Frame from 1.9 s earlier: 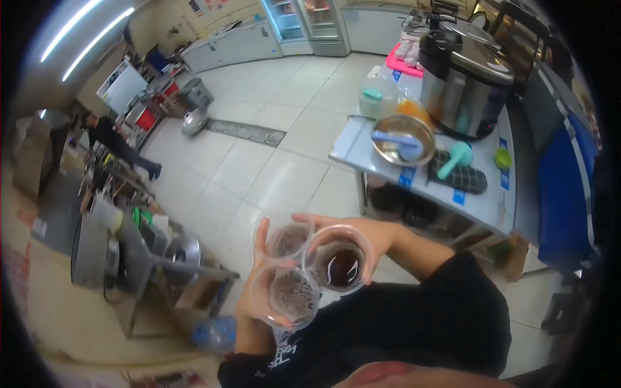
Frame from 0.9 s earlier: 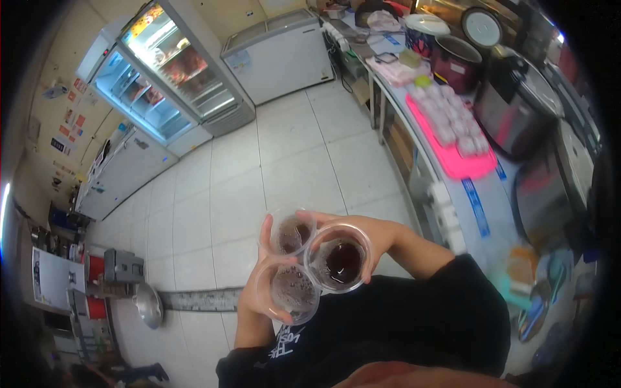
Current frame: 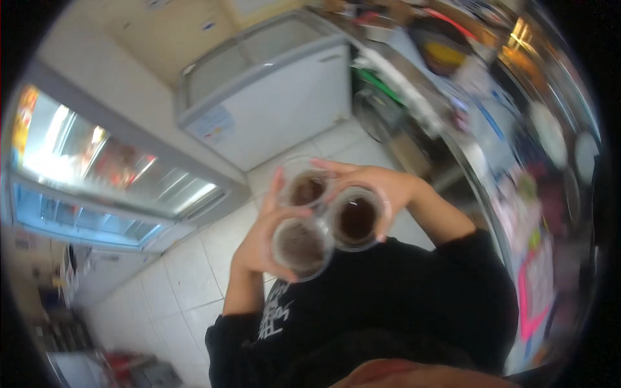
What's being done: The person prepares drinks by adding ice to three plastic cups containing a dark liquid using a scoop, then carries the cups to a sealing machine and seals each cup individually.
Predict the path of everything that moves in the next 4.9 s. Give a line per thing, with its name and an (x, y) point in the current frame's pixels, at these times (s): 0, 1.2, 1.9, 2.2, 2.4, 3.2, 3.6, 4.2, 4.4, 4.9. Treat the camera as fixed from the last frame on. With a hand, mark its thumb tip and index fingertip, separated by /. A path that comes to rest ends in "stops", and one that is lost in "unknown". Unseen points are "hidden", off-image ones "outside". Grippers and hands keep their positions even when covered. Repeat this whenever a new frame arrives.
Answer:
clear plastic cup of dark drink: (299, 246) (230, 73) (271, 40) stops
clear plastic cup of dark drink: (305, 186) (236, 71) (282, 32) stops
clear plastic cup of dark drink: (356, 217) (234, 45) (241, 56) (285, 32) stops
sliding glass freezer lid: (218, 75) (218, 75) (235, 80) (251, 71) (270, 61) (256, 43) stops
metal ice scoop: hidden hidden hidden hidden hidden (239, 93) hidden hidden hidden (263, 127)
translucent plastic bag of ice: hidden hidden hidden hidden hidden (245, 94) (239, 103) (232, 103) stops
left hand: (296, 282)/(304, 212) (226, 68)/(229, 59) (199, 95)/(197, 96) (213, 89)/(211, 90) (231, 80)/(229, 81) (246, 97)/(241, 96) (247, 109)/(247, 111) (234, 106)/(235, 110) (232, 103)/(233, 107) (234, 101)/(235, 105)
right hand: (384, 246)/(332, 208) (247, 52)/(235, 53) (256, 67)/(254, 61) (275, 61)/(272, 57) (296, 54)/(293, 50) (278, 42)/(274, 43) (257, 126)/(259, 127) (260, 117)/(262, 117) (266, 115)/(269, 115) (264, 117)/(267, 117)

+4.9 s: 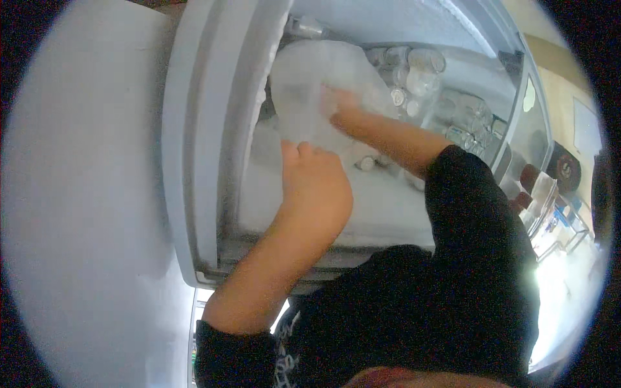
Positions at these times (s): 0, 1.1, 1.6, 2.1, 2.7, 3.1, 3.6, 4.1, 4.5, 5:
metal ice scoop: (309, 95) hidden hidden (305, 62) (290, 79) (334, 108) (329, 104) (354, 84) (530, 205) (414, 121)
translucent plastic bag of ice: (320, 102) (328, 102) (338, 91) (324, 108) (324, 108) (319, 102) (317, 95) (331, 117) stops
left hand: (334, 178)/(325, 167) (340, 174)/(328, 162) (329, 104)/(320, 87) (293, 102)/(282, 95) (322, 181)/(325, 167) (342, 183)/(343, 171) (325, 168)/(321, 153) (456, 225)/(411, 53) (525, 281)/(555, 227) (515, 239)/(543, 211)
right hand: (332, 112)/(334, 110) (350, 109)/(348, 103) (314, 110)/(313, 106) (337, 64)/(338, 62) (311, 74)/(308, 70) (341, 108)/(339, 103) (343, 106)/(331, 94) (427, 121)/(392, 96) (547, 239)/(543, 226) (560, 239)/(562, 233)

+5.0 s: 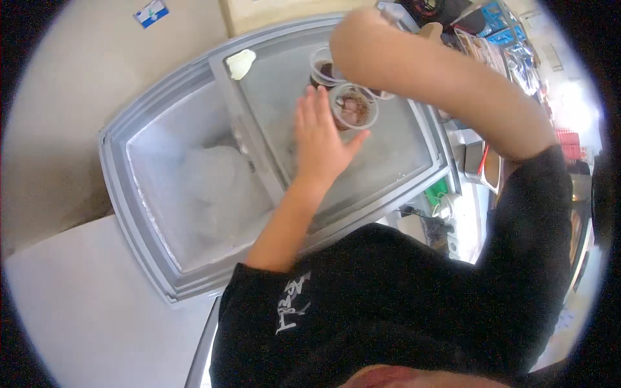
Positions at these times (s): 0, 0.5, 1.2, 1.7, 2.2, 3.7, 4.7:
metal ice scoop: (247, 156) (207, 187) (231, 186) (214, 132) (367, 56) (205, 196) (362, 81)
left hand: (354, 132)/(316, 91) (236, 235)/(223, 221) (174, 217)/(160, 210) (158, 214)/(153, 206) (197, 215)/(192, 200) (153, 220)/(144, 215) (145, 231)/(135, 223)
right hand: (362, 66)/(363, 60) (216, 184)/(213, 181) (233, 190)/(236, 186) (232, 118)/(223, 119) (402, 45)/(405, 48) (212, 191)/(208, 190) (380, 62)/(379, 54)

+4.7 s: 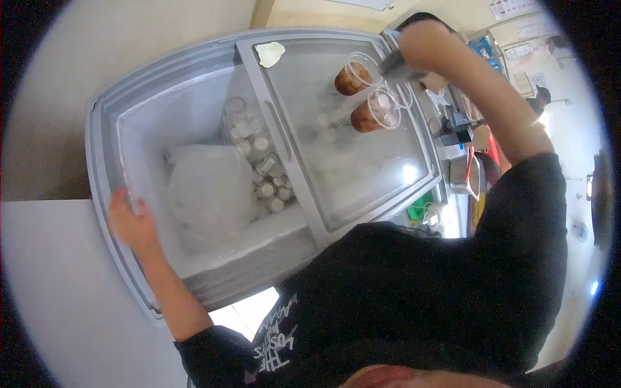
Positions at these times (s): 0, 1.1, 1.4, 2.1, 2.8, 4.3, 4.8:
metal ice scoop: (396, 66) (257, 143) (240, 155) (248, 171) (228, 165) (388, 56) (402, 55)
translucent plastic bag of ice: (209, 192) (212, 159) (210, 162) (215, 162) (207, 160) (233, 160) (233, 160)
left hand: (142, 199)/(131, 187) (242, 190)/(229, 192) (236, 190)/(223, 192) (243, 188)/(230, 187) (196, 163)/(187, 161) (124, 185)/(119, 180) (177, 170)/(172, 158)
right hand: (412, 54)/(410, 50) (251, 169)/(252, 165) (224, 164)/(228, 163) (247, 160)/(251, 158) (244, 173)/(246, 170) (417, 67)/(417, 69) (420, 53)/(424, 56)

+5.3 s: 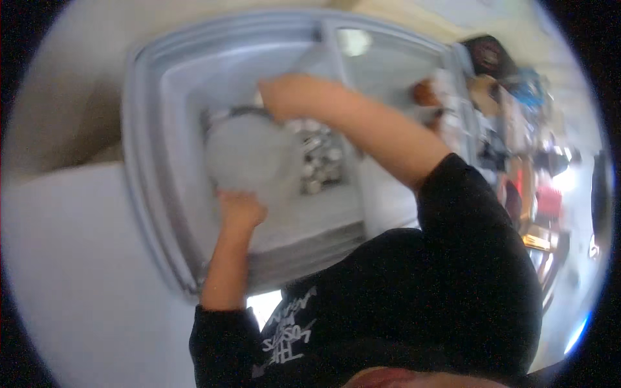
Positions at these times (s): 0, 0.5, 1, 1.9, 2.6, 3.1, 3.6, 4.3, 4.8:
metal ice scoop: hidden hidden hidden (288, 143) (253, 166) (303, 89) (476, 103) (265, 139) (293, 148)
translucent plastic bag of ice: (250, 160) (261, 139) (259, 143) (261, 142) (262, 139) (273, 138) stops
left hand: (267, 209)/(250, 197) (277, 182)/(272, 179) (265, 176)/(261, 178) (272, 176)/(270, 176) (260, 175)/(257, 174) (209, 160)/(204, 153) (284, 177)/(283, 160) (293, 187)/(277, 166) (295, 181)/(281, 157)
right hand: (289, 109)/(277, 93) (289, 162)/(286, 155) (286, 148)/(283, 139) (295, 148)/(302, 143) (267, 168)/(269, 169) (330, 95)/(334, 98) (490, 108)/(493, 108) (267, 143)/(272, 143) (302, 162)/(305, 161)

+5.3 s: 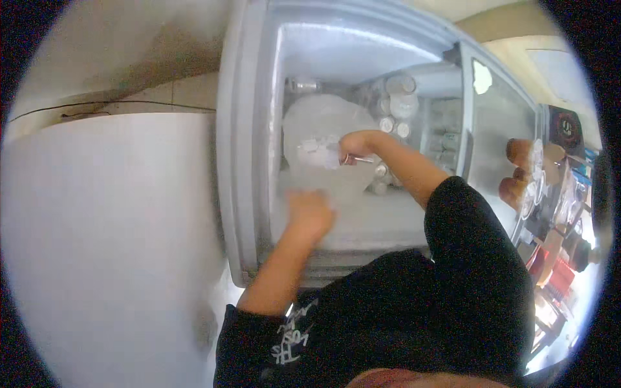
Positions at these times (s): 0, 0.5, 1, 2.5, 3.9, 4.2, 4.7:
sliding glass freezer lid: (500, 150) (500, 150) (500, 150) (500, 150) (466, 164) (461, 162) (455, 143)
metal ice scoop: (320, 152) (421, 128) (544, 172) (520, 138) hidden hidden hidden
left hand: (335, 212)/(328, 192) (355, 154)/(347, 124) (523, 215)/(535, 199) (321, 267)/(318, 258) (430, 139)/(434, 111) (399, 135)/(410, 103) (384, 115)/(396, 90)
right hand: (342, 163)/(346, 166) (455, 144)/(453, 145) (556, 180)/(558, 185) (535, 152)/(531, 142) (519, 239)/(516, 230) (509, 204)/(513, 187) (482, 186)/(487, 159)

